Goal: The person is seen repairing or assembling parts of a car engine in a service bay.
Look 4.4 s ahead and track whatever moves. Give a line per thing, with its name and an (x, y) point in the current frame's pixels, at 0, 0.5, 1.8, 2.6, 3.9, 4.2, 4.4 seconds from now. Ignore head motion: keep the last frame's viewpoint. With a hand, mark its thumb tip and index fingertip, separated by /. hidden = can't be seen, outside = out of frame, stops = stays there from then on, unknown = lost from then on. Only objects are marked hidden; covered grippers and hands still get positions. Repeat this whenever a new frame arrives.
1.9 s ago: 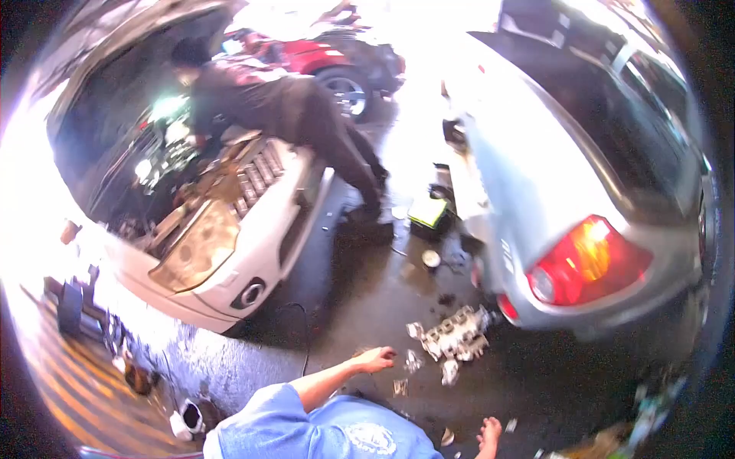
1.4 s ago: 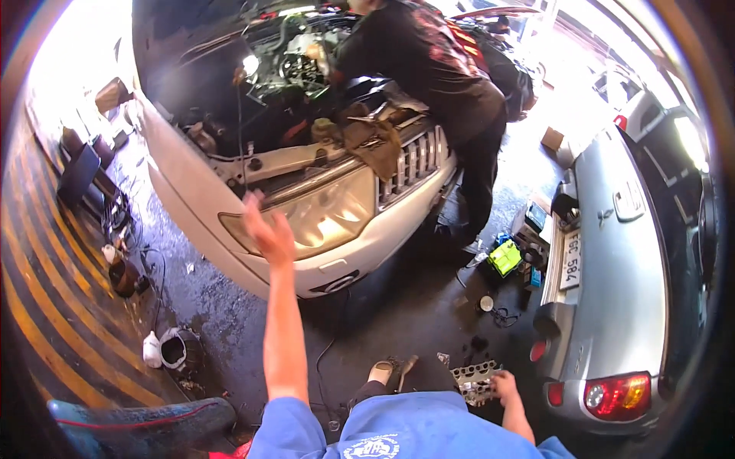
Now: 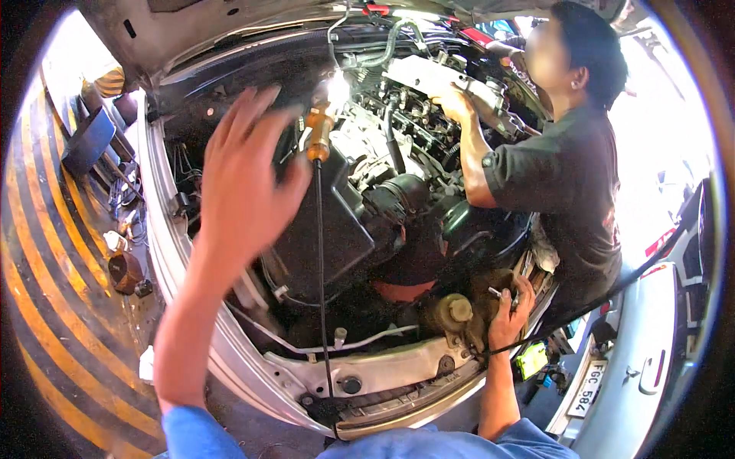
left hand: (291, 156)/(290, 110) (262, 70)/(266, 32) (286, 80)/(269, 65) (255, 90)/(240, 70) (252, 91)/(237, 68) stops
right hand: (508, 292)/(516, 280) (523, 300)/(528, 289) (517, 298)/(522, 289) (501, 290)/(504, 281) (505, 288)/(510, 282) stops

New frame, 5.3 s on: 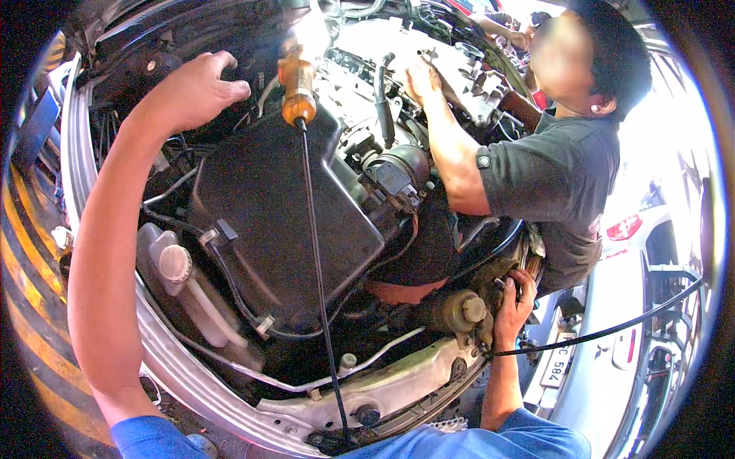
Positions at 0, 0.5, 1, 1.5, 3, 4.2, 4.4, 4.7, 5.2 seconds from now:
left hand: (241, 88)/(228, 62) (227, 90)/(213, 69) (215, 97)/(198, 78) (211, 95)/(196, 76) (207, 103)/(195, 81) stops

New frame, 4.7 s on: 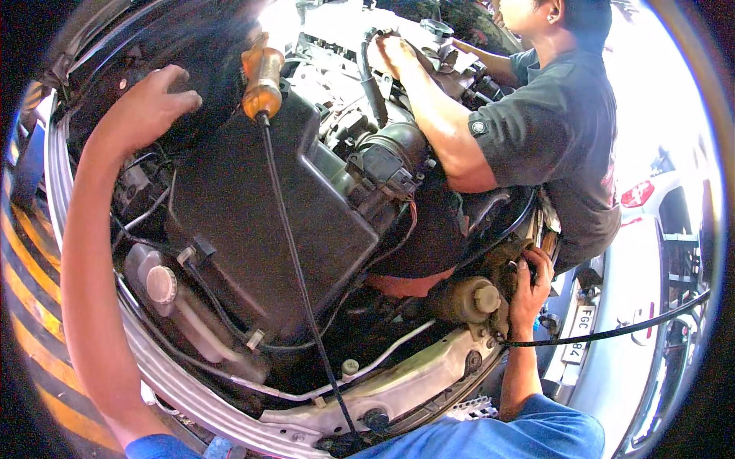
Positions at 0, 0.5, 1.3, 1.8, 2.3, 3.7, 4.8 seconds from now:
black rubber hose: (369, 80) (369, 80) (369, 80) (369, 80) (369, 80) (329, 84) (362, 97)
left hand: (191, 97)/(177, 79) (191, 101)/(180, 77) (195, 99)/(177, 84) (193, 98)/(179, 77) (193, 99)/(178, 78) (354, 43)/(357, 44) (357, 57)/(356, 63)
right hand: (524, 263)/(527, 254) (522, 264)/(526, 255) (522, 264)/(525, 256) (524, 264)/(528, 255) (524, 264)/(528, 254) (510, 266)/(516, 254) (518, 263)/(528, 249)

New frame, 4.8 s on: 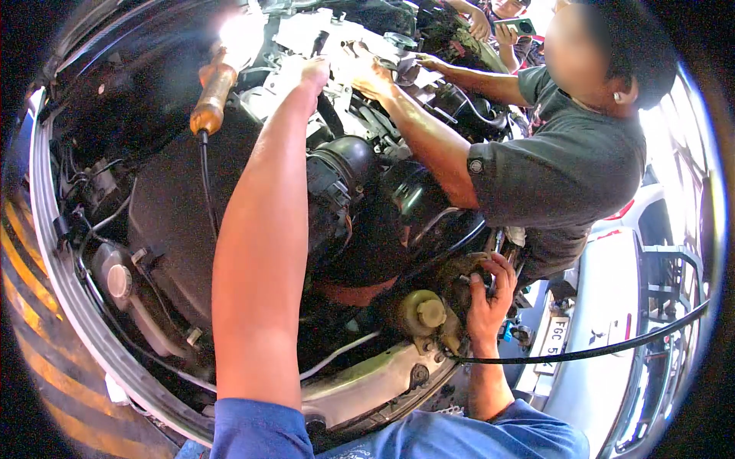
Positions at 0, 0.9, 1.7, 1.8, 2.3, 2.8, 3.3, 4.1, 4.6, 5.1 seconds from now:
black rubber hose: (326, 108) (329, 106) (327, 112) (342, 108) (349, 110) (336, 112) (328, 115) (341, 106) (339, 110) (333, 113)
left hand: (320, 68)/(320, 75) (329, 58)/(324, 65) (320, 62)/(321, 67) (336, 60)/(340, 69) (331, 66)/(336, 72) (326, 61)/(329, 66) (322, 60)/(324, 66) (319, 54)/(320, 60) (329, 62)/(328, 69) (328, 60)/(325, 66)
right hand: (474, 278)/(485, 264) (466, 270)/(474, 257) (460, 269)/(470, 256) unknown

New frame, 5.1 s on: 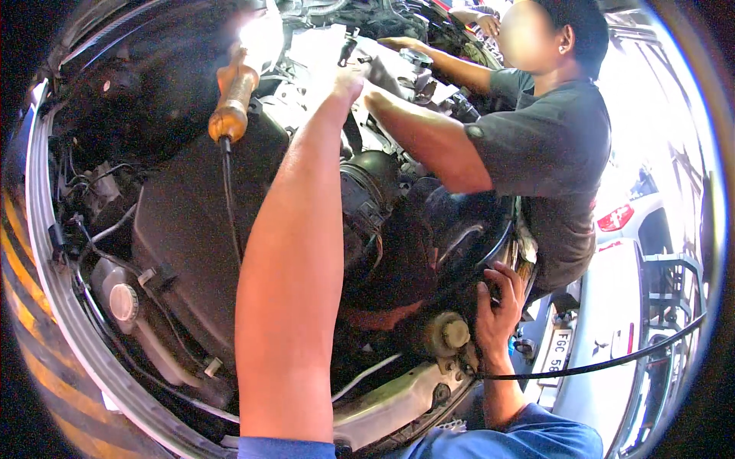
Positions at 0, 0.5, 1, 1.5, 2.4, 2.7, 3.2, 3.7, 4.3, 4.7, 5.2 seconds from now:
black rubber hose: (350, 126) (351, 122) (326, 125) (323, 126) (318, 128) (334, 122) (331, 119) (319, 112) (315, 107) (319, 113) (362, 98)
left hand: (348, 72)/(345, 78) (338, 78)/(340, 84) (311, 70)/(313, 75) unknown
right hand: (483, 286)/(490, 274) (482, 287)/(490, 275) (472, 292)/(481, 279) (482, 289)/(490, 276) (467, 289)/(477, 275) (474, 287)/(483, 274) (472, 288)/(483, 275) (466, 284)/(476, 270) (467, 283)/(476, 269) (458, 296)/(464, 280) (453, 326)/(454, 305)

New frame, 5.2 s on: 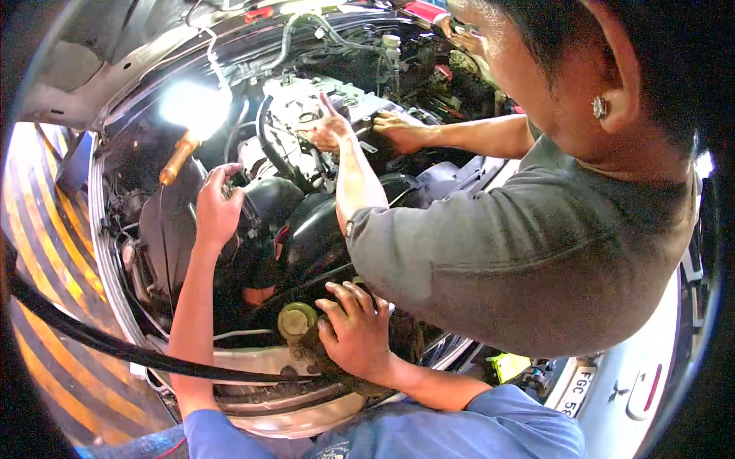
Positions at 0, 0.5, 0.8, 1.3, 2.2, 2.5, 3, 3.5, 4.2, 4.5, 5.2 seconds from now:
left hand: (234, 189)/(233, 167) (215, 227)/(212, 206) (208, 235)/(205, 212) (212, 236)/(210, 213) (216, 239)/(213, 214) (217, 238)/(213, 213) (217, 237)/(214, 213) (221, 232)/(217, 212) (228, 223)/(223, 202) (204, 204)/(200, 179) (154, 158)/(154, 142)
right hand: (323, 322)/(323, 302) (286, 310)/(286, 287) (282, 317)/(281, 297) (283, 316)/(282, 297) (284, 317)/(284, 299) (284, 317)/(283, 299) (286, 314)/(286, 297) (285, 310)/(287, 295) (293, 295)/(300, 282) (303, 295)/(307, 281) (304, 304)/(321, 288)

